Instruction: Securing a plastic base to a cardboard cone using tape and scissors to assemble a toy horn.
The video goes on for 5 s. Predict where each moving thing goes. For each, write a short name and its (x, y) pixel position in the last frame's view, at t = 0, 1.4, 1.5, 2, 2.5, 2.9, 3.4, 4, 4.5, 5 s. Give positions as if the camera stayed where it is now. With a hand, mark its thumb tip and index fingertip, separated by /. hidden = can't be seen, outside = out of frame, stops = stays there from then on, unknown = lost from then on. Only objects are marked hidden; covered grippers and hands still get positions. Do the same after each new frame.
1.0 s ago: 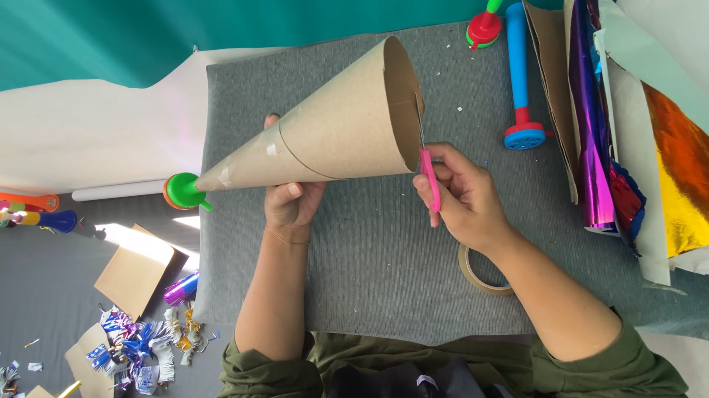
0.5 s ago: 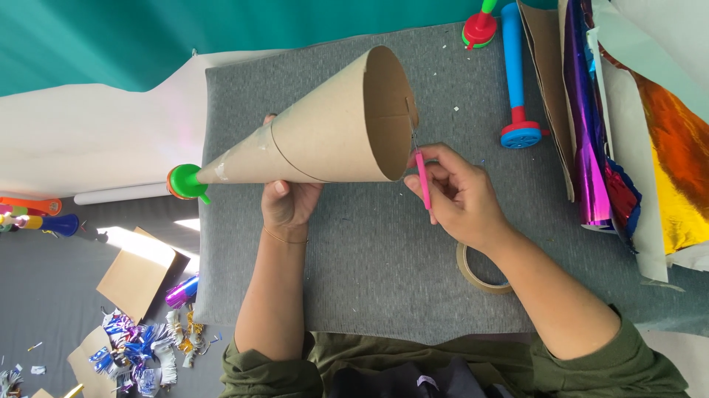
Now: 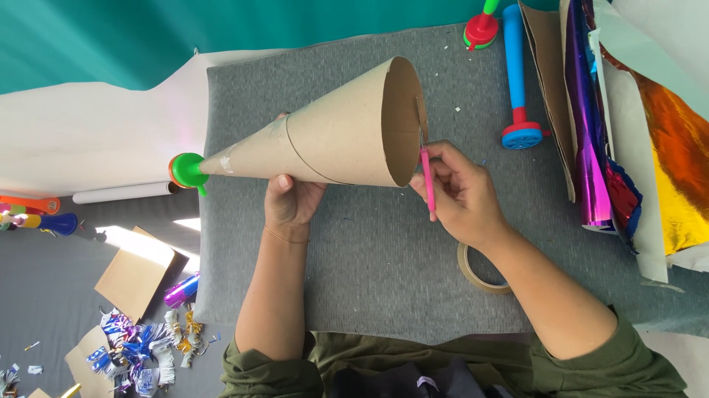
left hand: (284, 172)/(298, 119) (264, 143)/(304, 121) (266, 143)/(306, 121) (254, 161)/(264, 108) (248, 137)/(288, 115) (253, 129)/(299, 120) (258, 125)/(304, 125) (265, 121)/(314, 127) (238, 131)/(274, 107) (239, 125)/(283, 118)
right hand: (413, 178)/(410, 164) (412, 174)/(412, 172) (411, 172)/(412, 171) (409, 176)/(405, 178) (408, 175)/(406, 173) (413, 174)/(411, 167) (417, 172)/(418, 168) (417, 169)/(421, 165) (411, 174)/(409, 171) (414, 172)/(412, 170)

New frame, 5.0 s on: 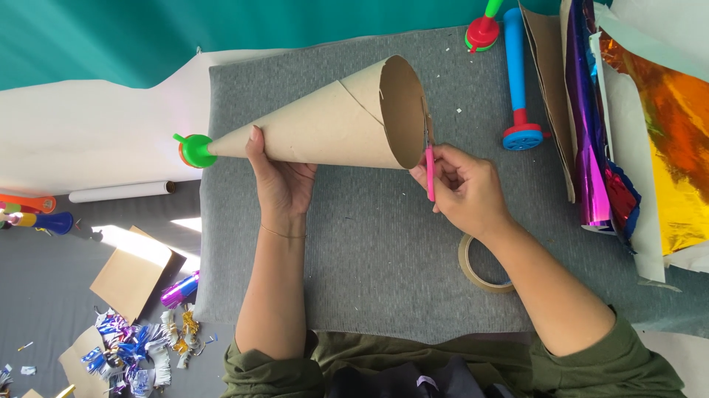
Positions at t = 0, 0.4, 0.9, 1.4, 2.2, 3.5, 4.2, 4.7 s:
cardboard cone with green and orange mouthpiece: (328, 125) (330, 129) (336, 132) (336, 138) (317, 122) (302, 138) (323, 130) (325, 131)
pink-handled scissors: (430, 156) (431, 158) (434, 158) (433, 158) (456, 139) (457, 139) (467, 148) (443, 192)
thin cardboard strip: hidden hidden hidden hidden (458, 112) hidden (451, 123) (474, 136)
left hand: (244, 122)/(287, 117) (251, 115)/(288, 119) (262, 115)/(299, 123) (265, 114)/(298, 123) (244, 122)/(279, 116) (283, 121)/(273, 99) (365, 161)/(314, 107) (369, 176)/(313, 114)
right hand: (417, 171)/(414, 169) (417, 173)/(415, 167) (421, 170)/(421, 168) (420, 172)/(422, 169) (438, 149)/(424, 141) (429, 152)/(437, 128) (463, 164)/(463, 136) (445, 210)/(454, 178)

